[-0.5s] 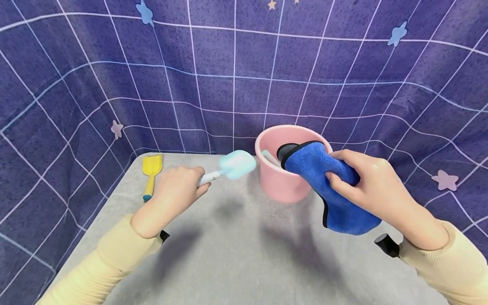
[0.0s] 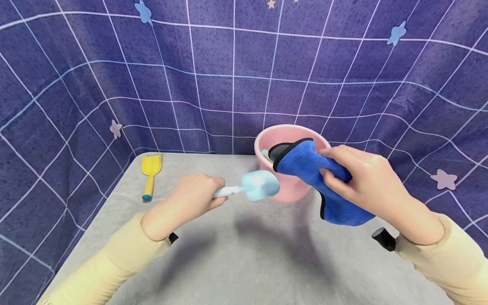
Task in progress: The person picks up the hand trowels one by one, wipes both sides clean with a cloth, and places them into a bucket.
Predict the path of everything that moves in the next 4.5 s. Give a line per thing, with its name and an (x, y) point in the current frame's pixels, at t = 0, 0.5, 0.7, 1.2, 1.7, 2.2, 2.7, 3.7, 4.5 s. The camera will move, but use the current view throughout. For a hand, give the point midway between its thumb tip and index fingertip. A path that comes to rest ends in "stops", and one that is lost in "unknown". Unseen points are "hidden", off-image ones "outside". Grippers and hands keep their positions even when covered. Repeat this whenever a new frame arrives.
light blue trowel with white handle: (246, 187) (258, 201) (256, 204) (248, 204) (251, 205) (252, 206) (258, 208) (247, 210) (238, 209)
blue cloth with black trim: (321, 177) (305, 183) (299, 189) (291, 201) (287, 209) (285, 210) (291, 211) (298, 211) (309, 209)
left hand: (215, 197) (225, 204) (227, 206) (233, 208) (238, 209) (239, 210) (233, 210) (213, 213) (205, 214)
right hand: (316, 162) (297, 175) (292, 181) (285, 194) (280, 200) (285, 199) (292, 200) (296, 201) (305, 200)

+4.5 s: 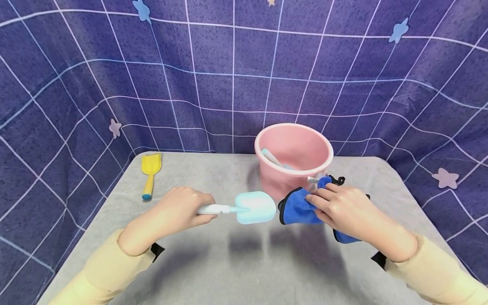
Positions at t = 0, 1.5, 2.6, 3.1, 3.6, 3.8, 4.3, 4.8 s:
light blue trowel with white handle: (239, 209) (266, 213) (262, 213) (263, 212) (269, 213) (266, 212) (262, 214) (257, 215)
blue cloth with black trim: (310, 209) (299, 206) (279, 212) (279, 211) (285, 211) (288, 208) (296, 209) (302, 212)
left hand: (206, 215) (232, 217) (243, 215) (244, 215) (239, 215) (235, 215) (230, 218) (224, 221)
right hand: (306, 201) (301, 184) (277, 203) (278, 204) (285, 201) (289, 200) (298, 199) (301, 200)

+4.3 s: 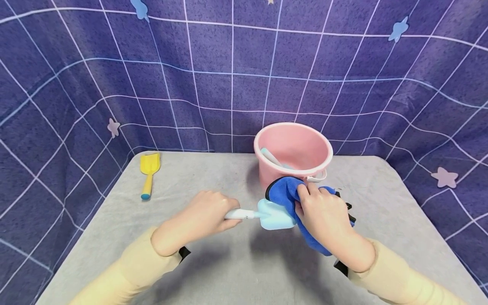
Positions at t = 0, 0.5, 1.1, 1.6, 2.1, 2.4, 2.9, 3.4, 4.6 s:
light blue trowel with white handle: (261, 214) (256, 215) (247, 211) (243, 208) (255, 214) (258, 216) (266, 214) (268, 211) (258, 210)
blue cloth with black trim: (295, 208) (301, 212) (300, 220) (308, 219) (310, 208) (307, 204) (295, 201) (282, 200) (276, 200)
left hand: (229, 218) (223, 221) (213, 218) (212, 216) (221, 221) (225, 222) (232, 218) (237, 215) (236, 215)
right hand: (297, 198) (300, 200) (300, 204) (306, 200) (311, 186) (310, 183) (294, 186) (280, 196) (274, 210)

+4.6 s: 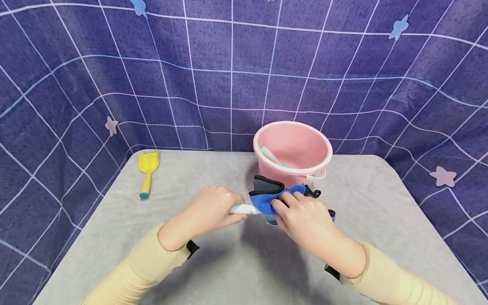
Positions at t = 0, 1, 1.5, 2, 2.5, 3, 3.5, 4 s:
light blue trowel with white handle: (258, 209) (257, 210) (249, 206) (245, 204) (239, 203) (235, 206) (230, 199) (238, 192)
blue cloth with black trim: (276, 199) (283, 202) (289, 200) (294, 198) (300, 200) (305, 209) (304, 224) (298, 227)
left hand: (235, 214) (226, 213) (218, 212) (213, 210) (208, 211) (203, 213) (200, 206) (205, 201)
right hand: (273, 209) (280, 207) (289, 205) (292, 204) (298, 203) (301, 203) (297, 209) (289, 208)

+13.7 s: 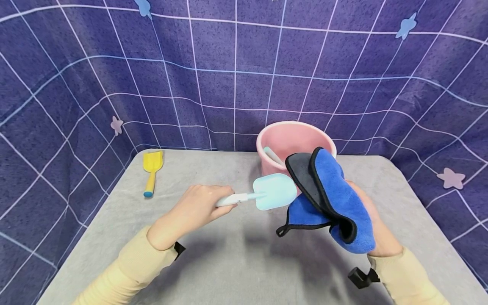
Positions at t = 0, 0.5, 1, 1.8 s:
blue cloth with black trim: (329, 200) (338, 202) (321, 216) (288, 221)
right hand: (330, 200) (334, 203) (320, 195) (285, 191)

